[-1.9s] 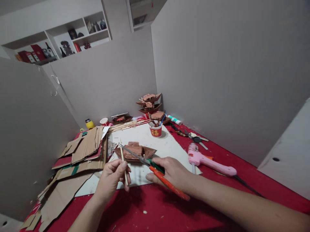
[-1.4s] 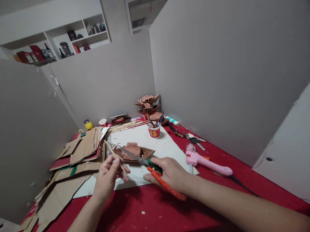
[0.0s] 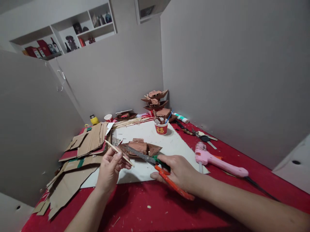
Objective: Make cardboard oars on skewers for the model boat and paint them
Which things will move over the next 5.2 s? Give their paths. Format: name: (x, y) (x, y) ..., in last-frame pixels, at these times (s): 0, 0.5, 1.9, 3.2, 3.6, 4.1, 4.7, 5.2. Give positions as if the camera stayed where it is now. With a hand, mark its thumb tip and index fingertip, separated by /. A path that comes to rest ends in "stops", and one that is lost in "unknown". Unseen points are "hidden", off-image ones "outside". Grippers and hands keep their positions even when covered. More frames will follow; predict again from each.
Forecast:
scissors with orange and green handles: (154, 164) (163, 156) (177, 137) (172, 135) (167, 147) (168, 144) (168, 154) (172, 159)
short wooden skewer: (119, 153) (150, 176) (160, 168) (159, 166) (164, 169) (158, 185) (157, 183) (142, 161)
left hand: (124, 152)/(122, 154) (154, 177)/(154, 185) outside/(137, 223) (124, 208)/(124, 220) (168, 184)/(169, 187) (162, 175)/(166, 186) (161, 178)/(164, 185) (141, 154)/(144, 160)
right hand: (152, 173)/(163, 171) (154, 171)/(154, 165) (167, 150)/(166, 151) (165, 149)/(162, 151) (161, 161)/(157, 163) (157, 158)/(157, 156) (154, 162)/(157, 163) (157, 162)/(159, 160)

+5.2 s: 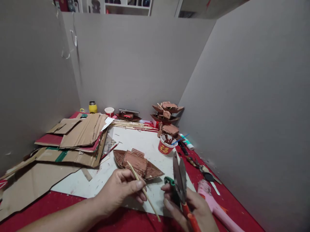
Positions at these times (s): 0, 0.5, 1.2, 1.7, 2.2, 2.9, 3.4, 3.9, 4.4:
scissors with orange and green handles: (183, 202) (168, 207) (167, 204) (167, 194) (170, 199) (167, 188) (184, 177) (185, 175) (169, 186)
short wooden skewer: (143, 190) (141, 186) (145, 186) (143, 181) (146, 185) (123, 171) (145, 194) (153, 210) outside
left hand: (146, 182)/(144, 187) (143, 181)/(138, 183) (136, 173)/(137, 177) (135, 171)/(137, 175) (135, 172)/(139, 182) (103, 167)/(109, 166) (130, 197)/(133, 189) (138, 192)/(140, 195) (162, 221)/(154, 222)
right hand: (162, 198)/(162, 193) (149, 214)/(156, 210) (160, 213)/(167, 217) (156, 199)/(162, 203) (163, 206)/(170, 208) (162, 201)/(172, 195) (170, 190)/(165, 184) (171, 190)/(170, 183) (162, 202)/(162, 195)

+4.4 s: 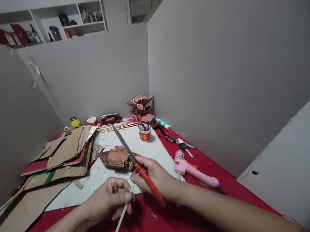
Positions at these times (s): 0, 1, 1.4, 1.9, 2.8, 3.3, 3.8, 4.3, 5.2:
scissors with orange and green handles: (136, 165) (141, 173) (140, 175) (140, 172) (140, 174) (140, 175) stops
short wooden skewer: (126, 208) (95, 164) (95, 166) (97, 164) (99, 163) stops
left hand: (133, 193)/(132, 198) (93, 162)/(92, 163) (94, 164)/(93, 164) (95, 162)/(94, 164) (98, 159)/(97, 161) (98, 160)/(98, 162) (96, 158)/(96, 161) (91, 155)/(90, 158) (90, 157)/(90, 161)
right hand: (132, 179)/(132, 174) (140, 190)/(147, 172) (138, 188)/(145, 171) (139, 183)/(148, 172) (140, 186)/(149, 176) (139, 187)/(149, 179) (139, 188)/(148, 182) (140, 189)/(150, 181) (140, 190)/(153, 183)

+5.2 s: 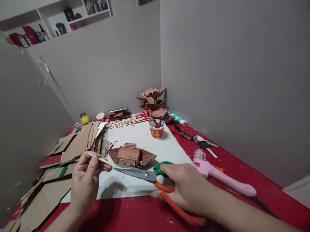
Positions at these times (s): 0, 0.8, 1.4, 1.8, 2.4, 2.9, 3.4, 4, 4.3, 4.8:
scissors with orange and green handles: (155, 177) (155, 179) (156, 174) (154, 177) (154, 177) (155, 174) (154, 178) (155, 179) (157, 174) (163, 157)
short wooden skewer: (108, 162) (110, 164) (109, 163) (110, 166) (110, 166) (109, 164) (108, 167) (107, 165) (106, 164) (128, 182)
left hand: (98, 156)/(99, 159) (101, 159)/(103, 163) (97, 157)/(101, 159) (100, 160)/(101, 161) (101, 161)/(102, 162) (98, 159)/(100, 160) (100, 164)/(101, 163) (98, 160)/(100, 161) (95, 161)/(97, 161) (110, 187)/(116, 187)
right hand: (154, 192)/(168, 185) (154, 197)/(169, 187) (154, 191)/(164, 176) (153, 193)/(164, 179) (152, 192)/(163, 178) (151, 188)/(162, 174) (151, 192)/(164, 179) (152, 197)/(168, 186) (153, 190)/(168, 180) (154, 172)/(155, 176)

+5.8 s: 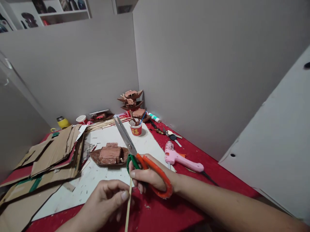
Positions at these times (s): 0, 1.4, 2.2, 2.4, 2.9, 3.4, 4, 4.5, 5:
scissors with orange and green handles: (134, 154) (129, 179) (130, 180) stops
short wooden skewer: (129, 204) (109, 182) (109, 183) (109, 183) (110, 185) (110, 183) (110, 185) (109, 185) (112, 186)
left hand: (129, 191)/(133, 196) (107, 180)/(108, 185) (108, 182)/(109, 183) (109, 182)/(109, 183) (108, 183)/(110, 183) (107, 181)/(108, 183) (109, 183)/(110, 185) (108, 183)/(109, 183) (112, 185)/(113, 186)
right hand: (129, 177)/(131, 175) (126, 199)/(137, 183) (127, 202)/(140, 187) (128, 203)/(140, 186) (127, 201)/(142, 188) (128, 199)/(140, 184) (128, 199)/(142, 185) (127, 201)/(142, 189) (126, 201)/(140, 185)

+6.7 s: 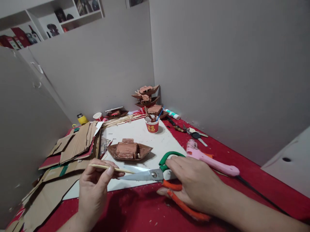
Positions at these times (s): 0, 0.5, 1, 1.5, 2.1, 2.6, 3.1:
scissors with orange and green handles: (161, 176) (163, 176) (167, 174) (166, 177) (166, 180) stops
left hand: (111, 166)/(110, 170) (112, 167)/(112, 171) (109, 164)/(108, 164) (114, 167)/(114, 165) (115, 167)/(116, 165) stops
right hand: (159, 190)/(170, 175) (160, 187)/(174, 178) (164, 189)/(178, 179) (164, 192)/(178, 182) (166, 197)/(179, 184) (164, 197)/(181, 188) (164, 199)/(180, 188)

